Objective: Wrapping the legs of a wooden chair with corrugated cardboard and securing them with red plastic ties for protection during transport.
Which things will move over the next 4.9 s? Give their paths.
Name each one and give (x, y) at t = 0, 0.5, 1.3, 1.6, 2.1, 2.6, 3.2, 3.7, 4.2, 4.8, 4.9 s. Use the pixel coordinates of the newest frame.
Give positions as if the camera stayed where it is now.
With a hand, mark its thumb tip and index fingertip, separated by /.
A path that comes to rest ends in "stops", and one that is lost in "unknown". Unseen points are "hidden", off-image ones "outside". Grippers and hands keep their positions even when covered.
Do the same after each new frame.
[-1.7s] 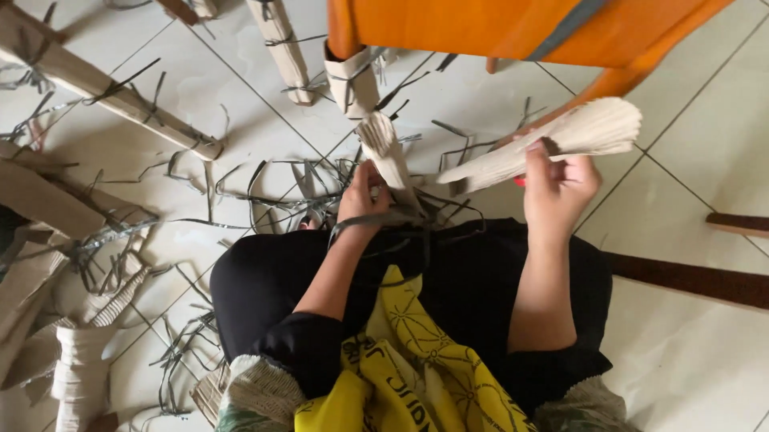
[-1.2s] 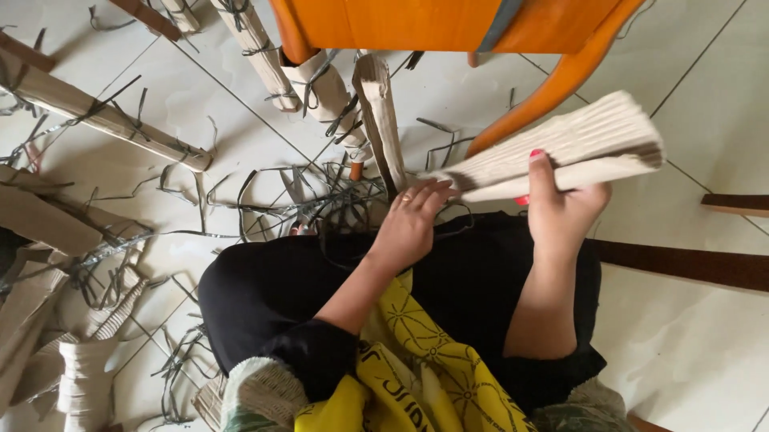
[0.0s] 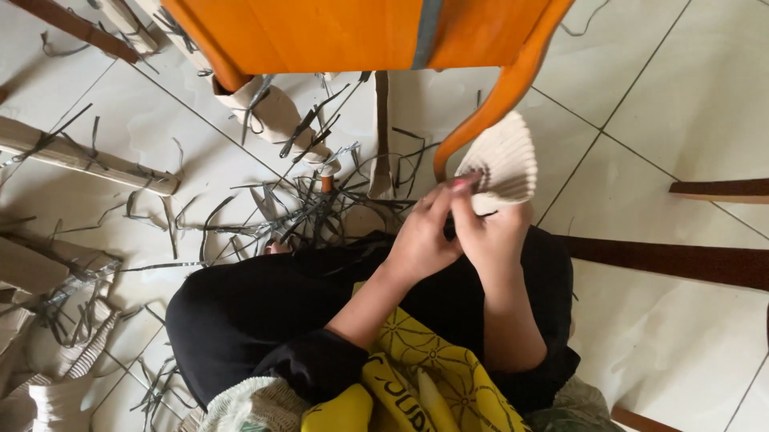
wide corrugated cardboard strip: (495, 168) (479, 183) (497, 115) (493, 119) (499, 120) (496, 118) (494, 126) (495, 121) (492, 124) stops
red plastic tie: hidden (457, 205) (492, 161) (508, 146) (501, 148) (512, 146) (524, 144) (518, 122) (501, 143) (578, 149) (534, 115)
left hand: (473, 228)/(472, 179) (464, 211)/(467, 185) (492, 124)/(477, 102) (488, 124)/(458, 73) (493, 128)/(478, 111) (493, 95)/(492, 88) (487, 101)/(478, 111) (490, 99)/(485, 88) (490, 94)/(481, 86) (488, 95)/(485, 96) (491, 93)/(484, 96)
right hand: (458, 185)/(482, 164) (463, 196)/(487, 157) (507, 112)/(510, 101) (533, 98)/(515, 98) (490, 110)/(510, 90) (476, 120)/(512, 98) (555, 112)/(560, 93) (535, 125)/(561, 75) (564, 124)/(548, 114) (535, 98)/(521, 79) (491, 111)/(512, 79)

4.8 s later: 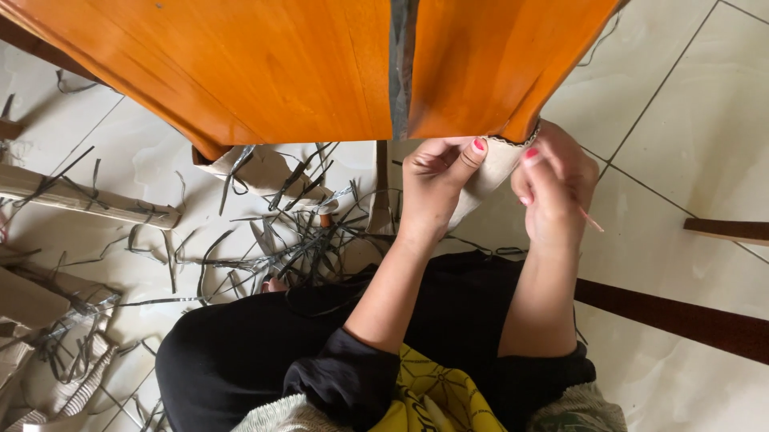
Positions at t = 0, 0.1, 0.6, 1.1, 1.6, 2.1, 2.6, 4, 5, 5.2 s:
wide corrugated cardboard strip: (487, 175) (484, 172) (489, 168) (500, 152) (499, 151) (522, 158) (520, 159) (510, 163) (514, 192) (514, 192)
red plastic tie: (577, 206) (529, 165) (465, 149) (465, 204) (534, 164) (527, 181) (576, 167) (509, 189) (511, 189) (527, 198)
left hand: (481, 141)/(479, 141) (484, 139)/(479, 138) (465, 146)/(471, 141) (486, 192)/(484, 190) (524, 174)/(524, 166) (524, 190)/(534, 171) (520, 189)/(530, 176) (518, 208)/(520, 205) (498, 213)/(499, 206) (505, 205)/(504, 207)
right hand: (528, 151)/(513, 129) (484, 160)/(505, 126) (480, 146)/(500, 137) (489, 137)/(501, 135) (548, 140)/(541, 134) (540, 196)/(547, 185) (542, 184)/(544, 166) (528, 179)/(548, 159) (574, 206)/(571, 196) (598, 221)/(609, 206)

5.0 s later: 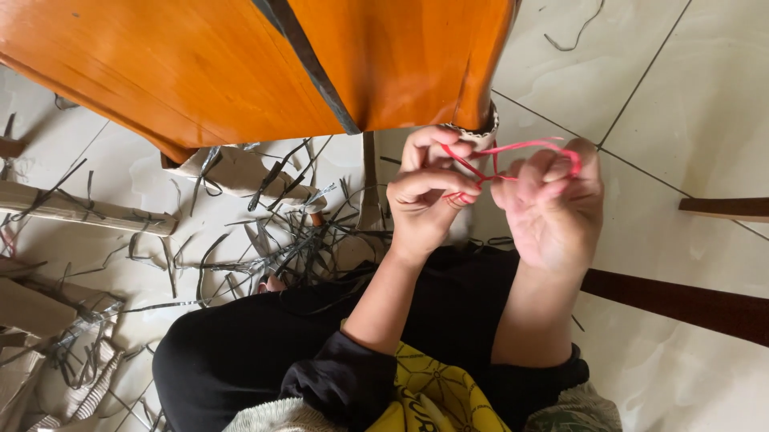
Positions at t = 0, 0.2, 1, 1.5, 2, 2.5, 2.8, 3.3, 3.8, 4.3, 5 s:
red plastic tie: (493, 168) (507, 177) (496, 176) (475, 184) (485, 161) (484, 144) (491, 140) (491, 142) (491, 148) (499, 146) (502, 142)
left hand: (479, 193)/(480, 186) (487, 185)/(486, 187) (473, 192)/(468, 182) (460, 222)/(464, 222) (414, 198)/(420, 207) (392, 173)/(406, 176) (394, 170)/(406, 168) (485, 162)/(468, 146) (488, 158)/(480, 148) (473, 150)/(473, 161) (480, 146)/(486, 158)
right hand: (557, 182)/(555, 172) (578, 195)/(589, 179) (545, 200)/(563, 197) (488, 216)/(501, 208) (582, 146)/(603, 145) (556, 96)/(552, 100) (483, 150)/(492, 116) (491, 141)/(508, 126) (498, 139)/(506, 133) (511, 121)/(519, 134) (512, 110)/(513, 125)

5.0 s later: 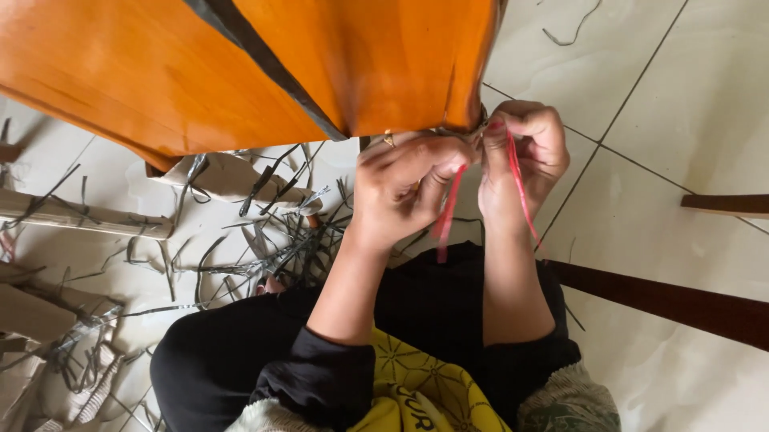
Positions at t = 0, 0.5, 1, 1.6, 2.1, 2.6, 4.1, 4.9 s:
red plastic tie: (487, 144) (478, 162) (481, 148) (476, 148) (465, 165) (469, 161) (467, 160) (456, 161)
left hand: (461, 150)/(468, 161) (467, 149)/(472, 145) (461, 166)/(456, 145) (459, 160)/(455, 164) (452, 167)/(430, 168) (449, 158)/(434, 186) (433, 177)/(424, 180) (345, 312)/(350, 319)
right hand: (497, 111)/(499, 126) (480, 161)/(474, 171) (485, 129)/(488, 134) (485, 132)/(479, 141) (473, 145)/(467, 151) (477, 156)/(473, 156) (508, 131)/(509, 137) (473, 237)/(470, 224)

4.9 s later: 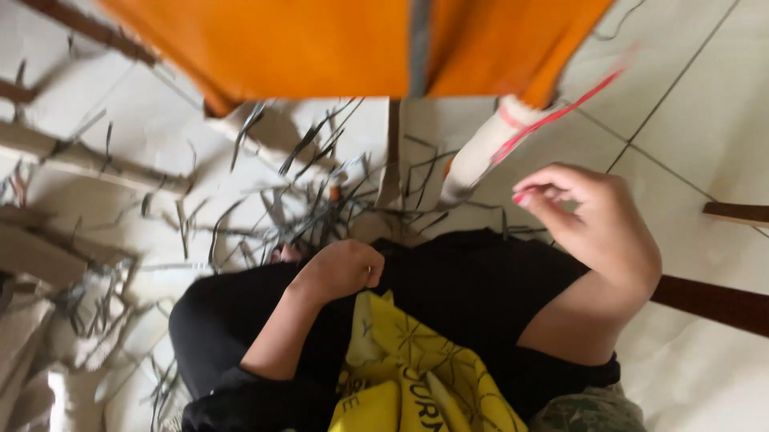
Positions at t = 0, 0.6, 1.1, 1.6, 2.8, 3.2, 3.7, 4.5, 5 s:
tangle of grey plastic ties: (322, 218) (322, 218) (322, 218) (322, 218) (322, 218) (322, 218) (326, 206) (375, 190) (443, 190)
left hand: (363, 277)/(368, 284) (422, 343)/(425, 340) (414, 324)/(411, 331) (417, 320)/(411, 329) (418, 295)/(419, 271) (431, 296)/(436, 276) (416, 286)/(414, 289) (417, 290)/(406, 276) (385, 274)/(389, 266)
right hand: (522, 203)/(520, 189) (422, 224)/(435, 227) (409, 208)/(408, 202) (399, 227)/(395, 226) (364, 236)/(369, 226) (341, 234)/(331, 223) (312, 233)/(333, 192) (410, 184)/(400, 166) (477, 183)/(481, 168)

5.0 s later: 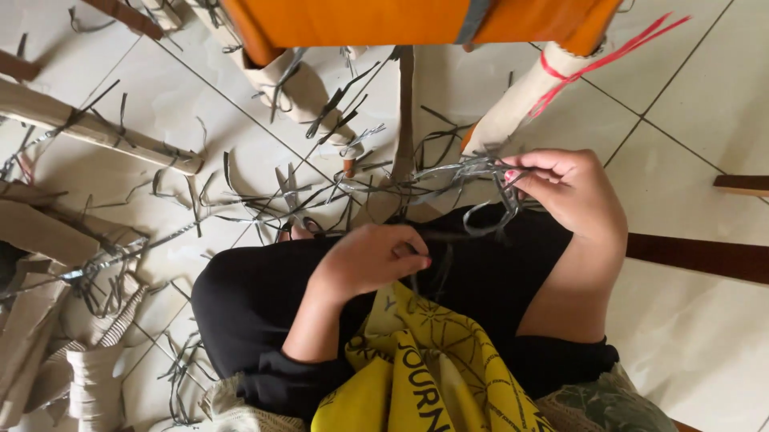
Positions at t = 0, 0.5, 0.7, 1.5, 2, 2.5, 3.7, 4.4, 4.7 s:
tangle of grey plastic ties: (478, 182) (496, 200) (493, 205) (537, 181) hidden hidden hidden hidden hidden
single grey plastic tie: hidden hidden hidden (603, 123) (534, 137) (529, 137) (483, 109) (535, 172) (541, 163)
left hand: (422, 264)/(423, 257) (470, 192)/(467, 172) (456, 188)/(463, 152) (504, 155)/(491, 114) (505, 129)/(502, 100) (499, 129)/(488, 108) (490, 128)/(473, 102) (517, 153)/(514, 156) (517, 150)/(517, 149)
right hand: (512, 176)/(515, 162) (519, 188)/(515, 181) (526, 225)/(523, 173) (677, 141)/(686, 143) (514, 133)/(534, 105) (510, 133)/(525, 110) (512, 130)/(508, 107) (516, 126)/(515, 114) (530, 131)/(538, 126)

